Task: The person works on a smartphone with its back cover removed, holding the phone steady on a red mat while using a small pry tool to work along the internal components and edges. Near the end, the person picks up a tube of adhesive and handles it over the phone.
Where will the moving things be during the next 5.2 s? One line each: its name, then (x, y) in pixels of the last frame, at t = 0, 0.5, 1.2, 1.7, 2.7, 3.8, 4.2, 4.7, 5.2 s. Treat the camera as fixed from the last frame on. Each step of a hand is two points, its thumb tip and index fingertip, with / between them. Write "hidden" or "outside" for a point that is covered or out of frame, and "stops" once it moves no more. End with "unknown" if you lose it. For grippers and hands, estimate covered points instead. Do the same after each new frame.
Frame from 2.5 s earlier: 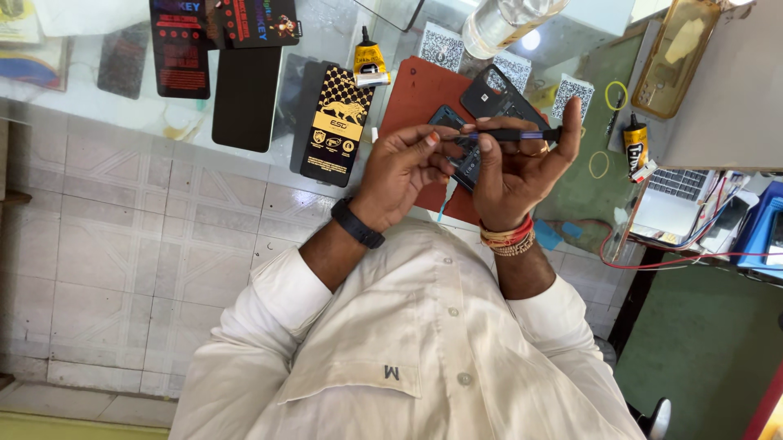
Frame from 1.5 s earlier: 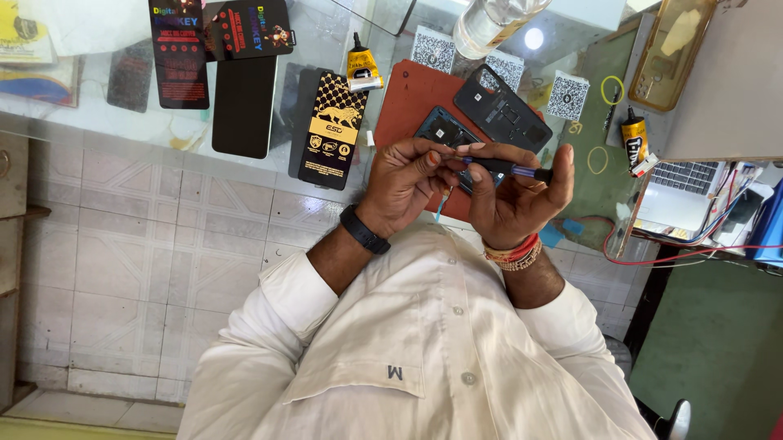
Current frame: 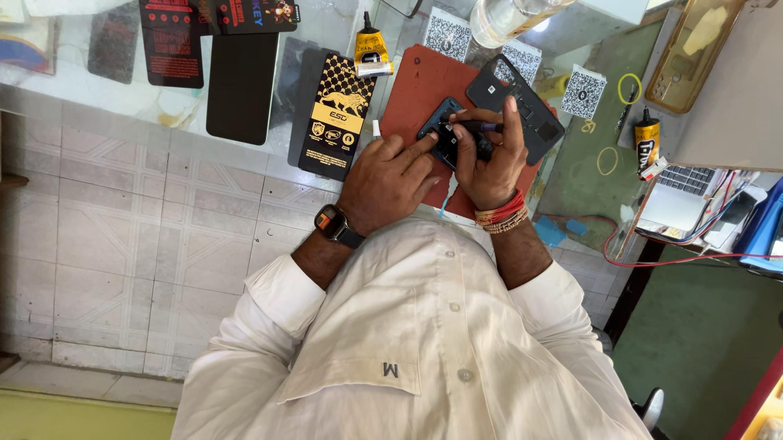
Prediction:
small black and purple screwdriver: (480, 134) (469, 127) (469, 113) (510, 128) (581, 153) (572, 156) (522, 147) (534, 166) (486, 229)
left hand: (433, 180)/(425, 164) (444, 190)/(445, 164) (432, 192)/(432, 177) (440, 199)/(453, 173) (460, 231)/(478, 184) (459, 232)/(479, 184) (457, 232)/(476, 183) (455, 232)/(478, 192) (457, 234)/(478, 198)
right hand: (461, 124)/(508, 99) (444, 121)/(465, 87) (461, 113)/(472, 65) (456, 117)/(463, 71) (559, 142)/(641, 141) (549, 145)/(625, 138) (520, 143)/(523, 138) (535, 165)/(537, 157) (486, 203)/(498, 207)

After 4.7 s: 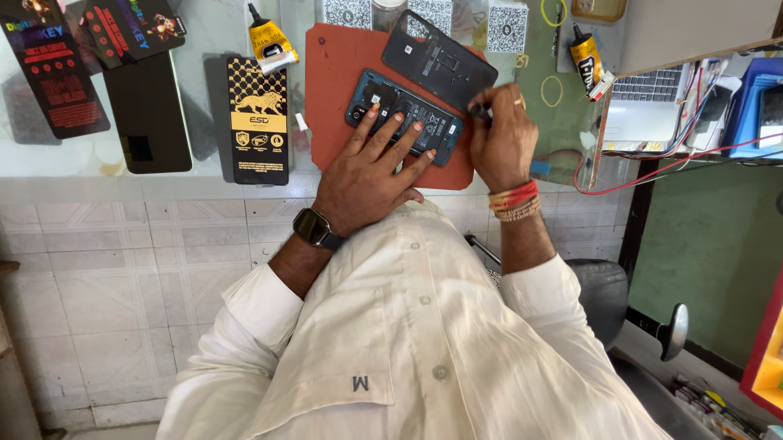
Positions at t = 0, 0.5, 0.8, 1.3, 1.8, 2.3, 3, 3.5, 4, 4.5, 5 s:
small black and purple screwdriver: (480, 114) (448, 191) (447, 188) (453, 190) (453, 191) (446, 177) (451, 176) (448, 183) (451, 188) (449, 189) (455, 185)
right hand: (481, 112)/(479, 103) (442, 164)/(453, 165) (442, 163)/(449, 164) (450, 168)/(446, 163) (447, 166)/(449, 162) (443, 162)/(450, 157) (446, 166)/(445, 159) (449, 167)/(446, 160) (449, 165)/(449, 161) (448, 160)/(448, 159) (454, 169)/(442, 157)

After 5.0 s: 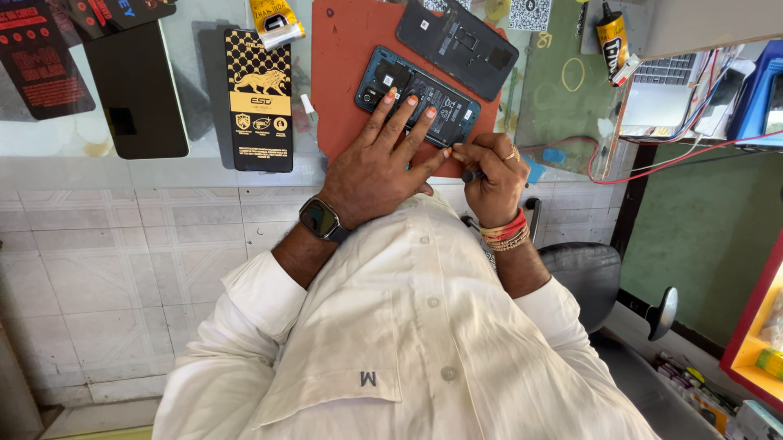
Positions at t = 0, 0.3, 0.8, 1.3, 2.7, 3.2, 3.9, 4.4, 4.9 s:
small black and purple screwdriver: (470, 174) (468, 182) (473, 175) (513, 147) (508, 144) (508, 147) (477, 158) (485, 158) (488, 157)
left hand: (432, 189)/(444, 150) (433, 191)/(446, 150) (434, 191)/(446, 151) (433, 192)/(447, 151) (431, 194)/(447, 153) (433, 192)/(447, 153) (434, 192)/(448, 151) (434, 189)/(446, 148) (430, 188)/(437, 130)
right hand: (469, 157)/(458, 144) (472, 160)/(457, 146) (471, 154)/(465, 142) (509, 141)/(528, 124) (505, 146)/(550, 120) (503, 150)/(547, 126) (461, 160)/(486, 155) (474, 156)/(496, 136) (468, 166)/(503, 134)

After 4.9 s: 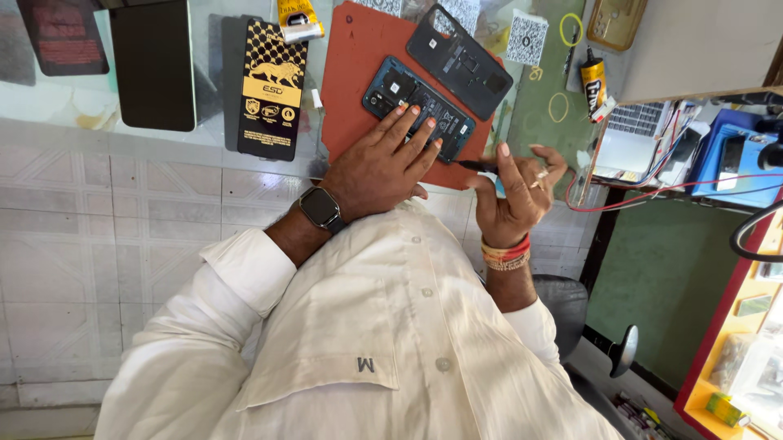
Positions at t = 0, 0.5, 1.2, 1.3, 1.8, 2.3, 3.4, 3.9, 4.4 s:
small black and purple screwdriver: (482, 167) (480, 168) (476, 164) (473, 167) (522, 134) (521, 97) (529, 131) (515, 153) (515, 152)
left hand: (424, 195)/(435, 140) (421, 193)/(433, 142) (424, 194)/(434, 143) (424, 194)/(435, 145) (424, 194)/(435, 145) (424, 196)/(433, 145) (431, 186)/(431, 134) (439, 195)/(455, 142) (440, 197)/(457, 140)
right hand: (463, 175)/(498, 146) (452, 169)/(490, 139) (469, 163)/(486, 136) (460, 166)/(484, 149) (511, 133)/(562, 107) (503, 92)/(558, 72) (515, 129)/(578, 114) (504, 151)/(561, 137) (502, 150)/(559, 135)

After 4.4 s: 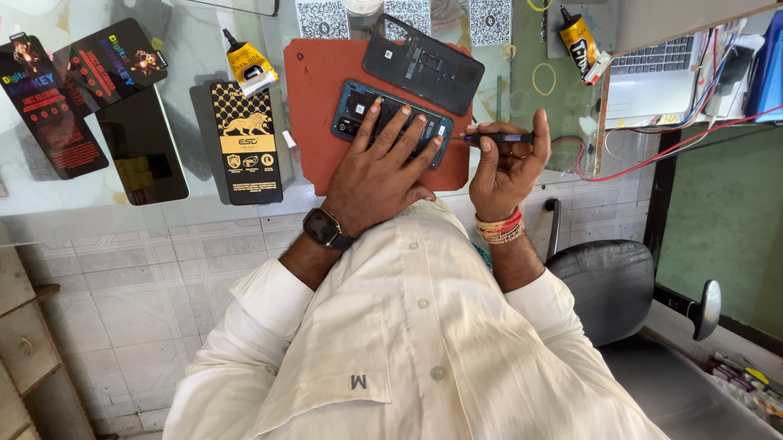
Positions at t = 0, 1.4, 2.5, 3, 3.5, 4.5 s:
small black and purple screwdriver: (499, 138) (500, 139) (459, 138) (461, 136) (468, 138) (492, 40)
left hand: (433, 201)/(436, 141) (434, 202)/(437, 140) (434, 197)/(430, 137) (428, 200)/(422, 138) (432, 188)/(416, 139) (441, 180)/(418, 134)
right hand: (487, 139)/(541, 111) (487, 139)/(540, 112) (460, 133)/(462, 108) (462, 138)/(470, 103) (457, 141)/(457, 113) (469, 52)/outside

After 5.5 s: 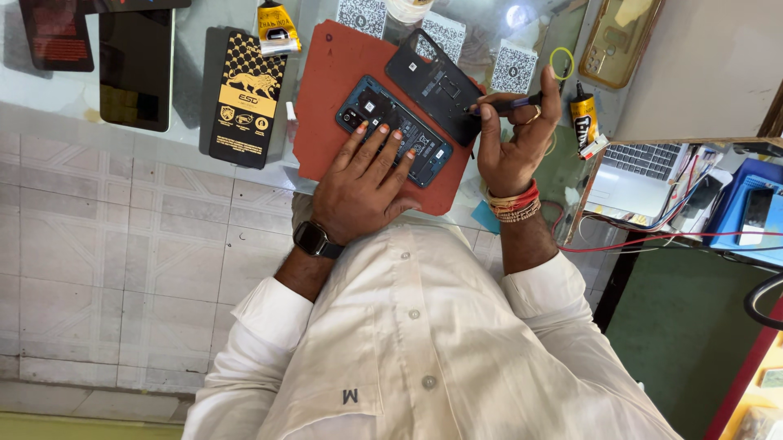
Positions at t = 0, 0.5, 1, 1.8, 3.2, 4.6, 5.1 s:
small black and purple screwdriver: (510, 104) (502, 104) (506, 108) (449, 127) (454, 170) (481, 165) (478, 172)
left hand: (421, 205)/(411, 155) (422, 204)/(410, 155) (420, 204)/(410, 154) (421, 204)/(411, 153) (422, 202)/(412, 151) (420, 175)/(424, 151) (422, 183)/(428, 151)
right hand: (489, 105)/(550, 70) (480, 107)/(537, 70) (488, 109)/(550, 76) (454, 131)/(454, 122) (453, 155)/(456, 151) (460, 148)/(461, 147) (466, 152)/(456, 146)

